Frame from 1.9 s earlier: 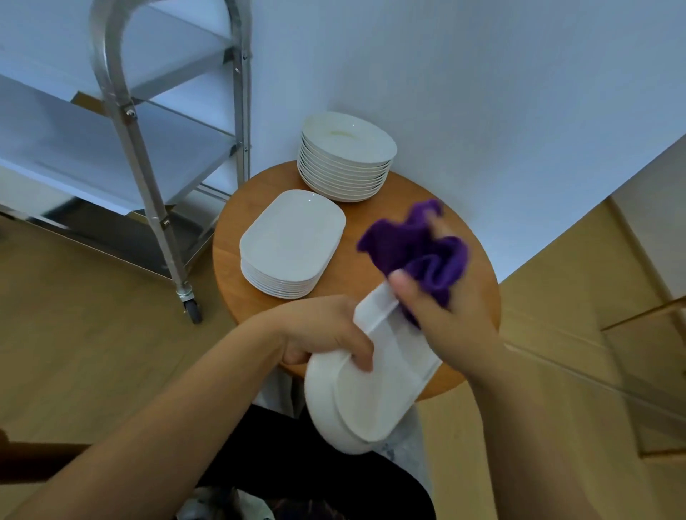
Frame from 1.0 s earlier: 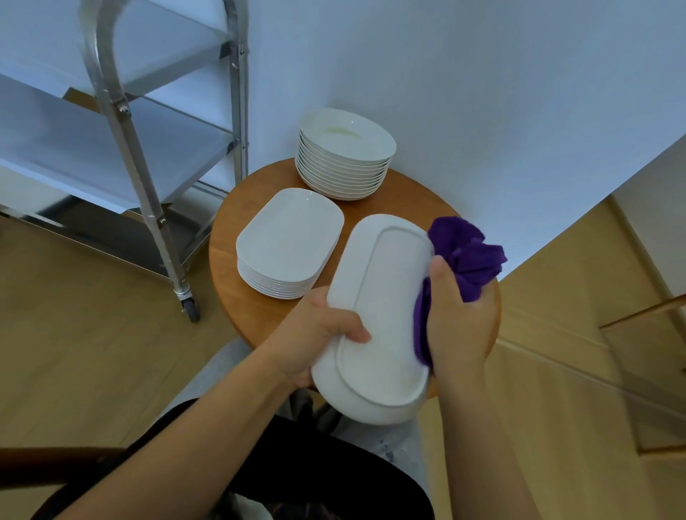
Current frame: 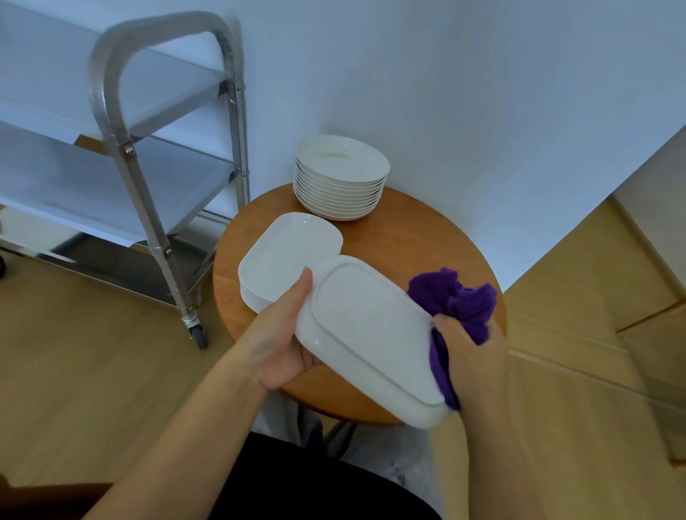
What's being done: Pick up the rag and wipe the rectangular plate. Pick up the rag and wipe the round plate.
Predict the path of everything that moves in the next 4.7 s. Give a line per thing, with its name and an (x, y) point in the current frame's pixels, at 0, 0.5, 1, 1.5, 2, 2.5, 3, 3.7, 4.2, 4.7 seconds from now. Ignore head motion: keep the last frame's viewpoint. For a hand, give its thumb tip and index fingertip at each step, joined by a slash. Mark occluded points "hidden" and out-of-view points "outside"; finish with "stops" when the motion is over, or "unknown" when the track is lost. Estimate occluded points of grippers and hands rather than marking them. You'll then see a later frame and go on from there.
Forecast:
purple rag: (452, 306) (392, 281) (486, 334) (472, 310) (398, 335) (379, 329) (328, 295) (479, 326) (480, 241) (391, 224)
white rectangular plate: (373, 339) (362, 310) (401, 287) (358, 303) (289, 261) (291, 254) (293, 256) (438, 288) (450, 283) (450, 283)
stack of white rectangular plates: (283, 257) (283, 257) (283, 257) (283, 257) (283, 257) (283, 257) (283, 249) (439, 293) (447, 297) (447, 297)
left hand: (310, 271)/(336, 270) (369, 300)/(411, 314) (435, 341)/(415, 279) (281, 291)/(281, 304) (267, 294)/(257, 295) (248, 265)/(245, 292) (256, 250)/(262, 250) (407, 284)/(409, 276) (382, 252)/(371, 251) (291, 172)/(292, 186)
right hand: (437, 314)/(447, 317) (372, 286)/(376, 268) (424, 324)/(439, 308) (441, 296)/(458, 293) (392, 309)/(401, 310) (371, 304)/(381, 304) (312, 271)/(324, 260) (462, 310)/(471, 301) (459, 243)/(472, 246) (390, 196)/(396, 204)

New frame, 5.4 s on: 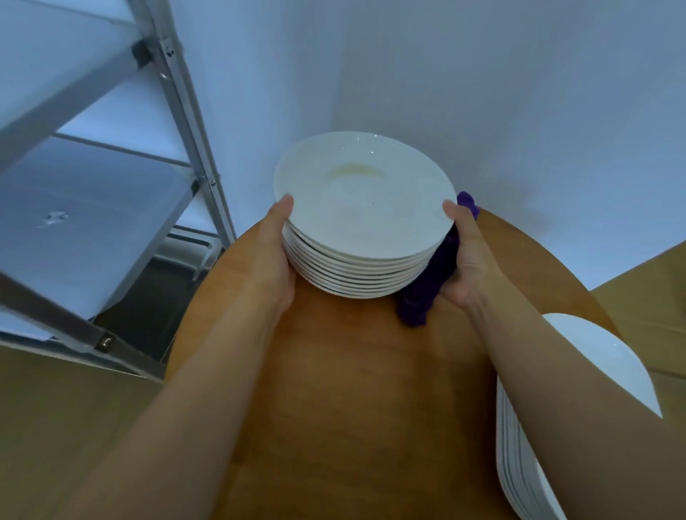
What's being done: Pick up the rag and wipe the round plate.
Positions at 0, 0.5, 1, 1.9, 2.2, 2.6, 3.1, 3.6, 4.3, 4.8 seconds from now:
purple rag: (437, 270) (437, 299) (441, 293) outside outside outside outside outside outside hidden
stack of white round plates: (362, 222) (354, 257) (362, 326) stops
white round plate: (364, 195) (357, 223) (355, 220) outside outside outside outside hidden hidden hidden
left hand: (291, 197)/(312, 202) (278, 228)/(277, 237) (265, 222)/(287, 233) outside outside outside outside outside unknown
right hand: (433, 206)/(416, 218) (437, 226)/(437, 237) (428, 253)/(445, 239) outside outside/(498, 492) outside outside outside outside unknown

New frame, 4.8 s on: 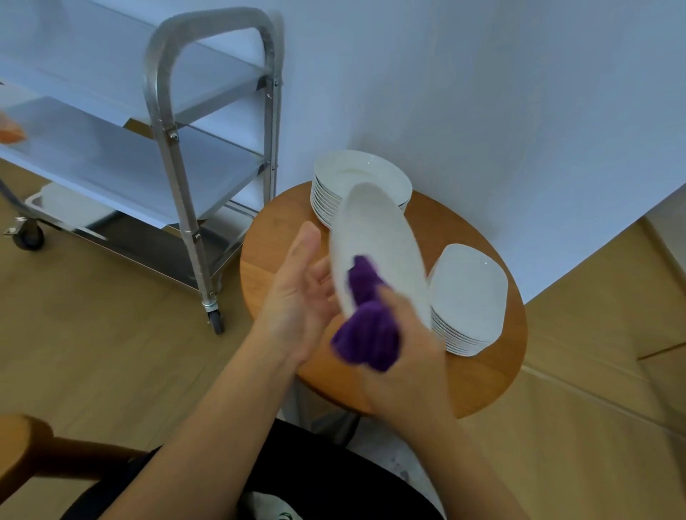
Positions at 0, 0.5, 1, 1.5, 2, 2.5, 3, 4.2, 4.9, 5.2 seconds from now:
purple rag: (367, 319) (453, 345) (389, 225) (425, 229) (436, 280) (477, 277) (427, 310) (426, 279) (421, 366) (432, 392)
white round plate: (379, 268) (378, 298) (351, 298) (370, 289) (370, 249) (390, 292) (376, 268) (357, 283) (376, 289) (385, 304)
left hand: (322, 227)/(339, 223) (315, 284)/(329, 280) (363, 273)/(354, 245) (351, 271)/(349, 236) (338, 229)/(322, 208) (330, 229)/(370, 228) (362, 248)/(368, 234) (331, 250)/(347, 242) (411, 346)/(433, 303) (342, 276)/(301, 225)
right hand: (326, 331)/(342, 298) (433, 309)/(443, 281) (363, 268)/(375, 191) (396, 240)/(401, 183) (431, 250)/(443, 249) (471, 250)/(466, 251) (437, 275)/(448, 275) (406, 262)/(427, 235) (416, 312)/(419, 285) (428, 347)/(436, 322)

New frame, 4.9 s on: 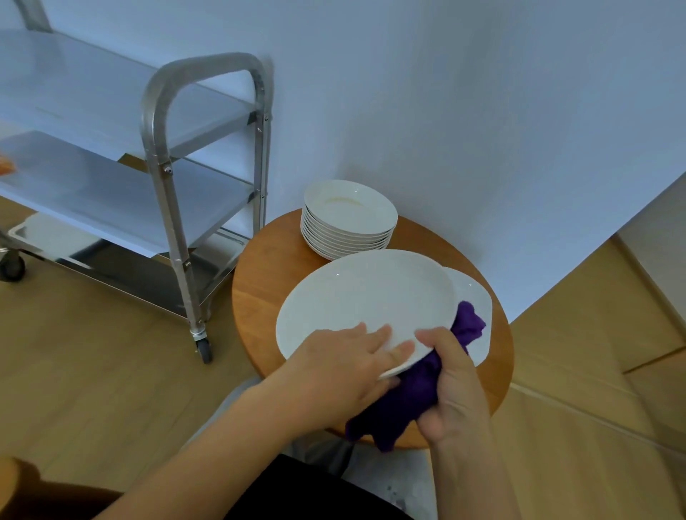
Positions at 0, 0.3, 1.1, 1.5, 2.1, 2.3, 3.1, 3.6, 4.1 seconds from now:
purple rag: (413, 388) (424, 414) (338, 347) (439, 354) (389, 338) (380, 330) (376, 307) (392, 312) (396, 301)
white round plate: (367, 314) (375, 329) (348, 325) (318, 312) (314, 331) (312, 333) (307, 359) stops
white round plate: (350, 206) (350, 206) (350, 206) (350, 206) (350, 206) (350, 206) (357, 196) (357, 193) (357, 187)
left hand: (402, 369)/(421, 326) (335, 303)/(295, 254) (289, 300)/(320, 299) (266, 289)/(278, 283) (269, 302)/(271, 298) (265, 303)/(273, 307) (317, 217)/(313, 221) (309, 208)/(312, 214) (307, 211)/(309, 213)
right hand: (406, 336)/(407, 310) (418, 369)/(425, 344) (279, 373)/(275, 330) (426, 364)/(435, 346) (375, 334)/(387, 313) (368, 324)/(377, 302) (360, 304)/(374, 284) (379, 302)/(390, 297) (393, 272)/(404, 276)

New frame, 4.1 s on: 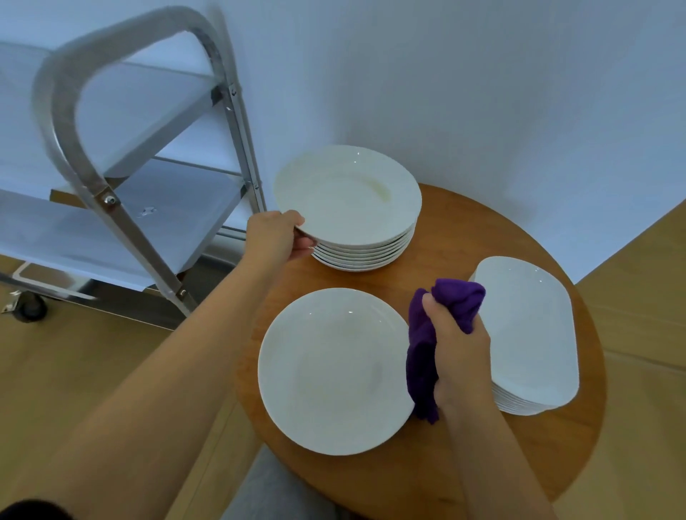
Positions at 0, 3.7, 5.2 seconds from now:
purple rag: (434, 332) (461, 514) (501, 351)
white round plate: (347, 195) (389, 362) (409, 342)
left hand: (295, 219)/(298, 223) (357, 352)/(368, 334) (406, 407)/(300, 296)
right hand: (424, 292)/(441, 293) (388, 469)/(440, 396) (486, 334)/(526, 298)

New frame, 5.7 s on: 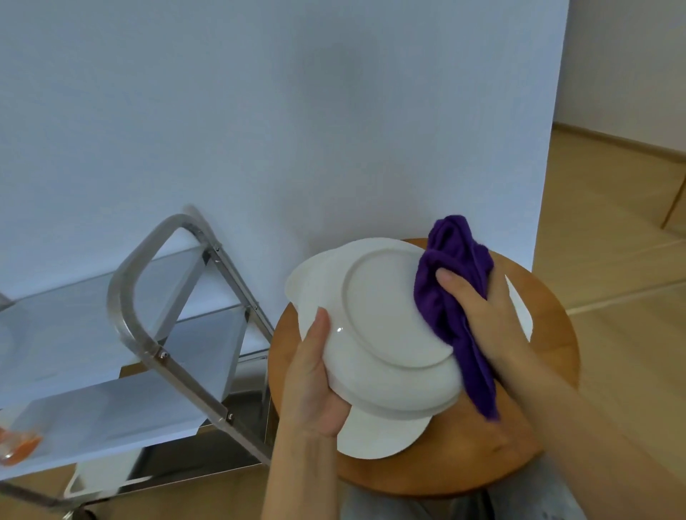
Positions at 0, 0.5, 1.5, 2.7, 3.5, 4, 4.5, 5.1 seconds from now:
purple rag: (454, 289) (442, 327) (441, 314) (380, 326) (447, 350) (444, 359) (432, 363) (407, 333)
white round plate: (388, 327) (388, 313) (390, 309) (407, 352) (360, 393) (361, 389) (372, 394) (374, 392)
left hand: (325, 309)/(349, 291) (409, 331)/(398, 315) (433, 344)/(422, 330) (335, 360)/(357, 331) (302, 395)/(306, 395) (312, 409)/(298, 394) (334, 434)/(315, 426) (307, 303)/(320, 317)
right hand: (435, 266)/(455, 237) (423, 299)/(448, 286) (439, 262)/(415, 275) (357, 355)/(338, 304) (440, 336)/(434, 319) (438, 345)/(437, 326) (425, 351)/(419, 332) (399, 321)/(401, 301)

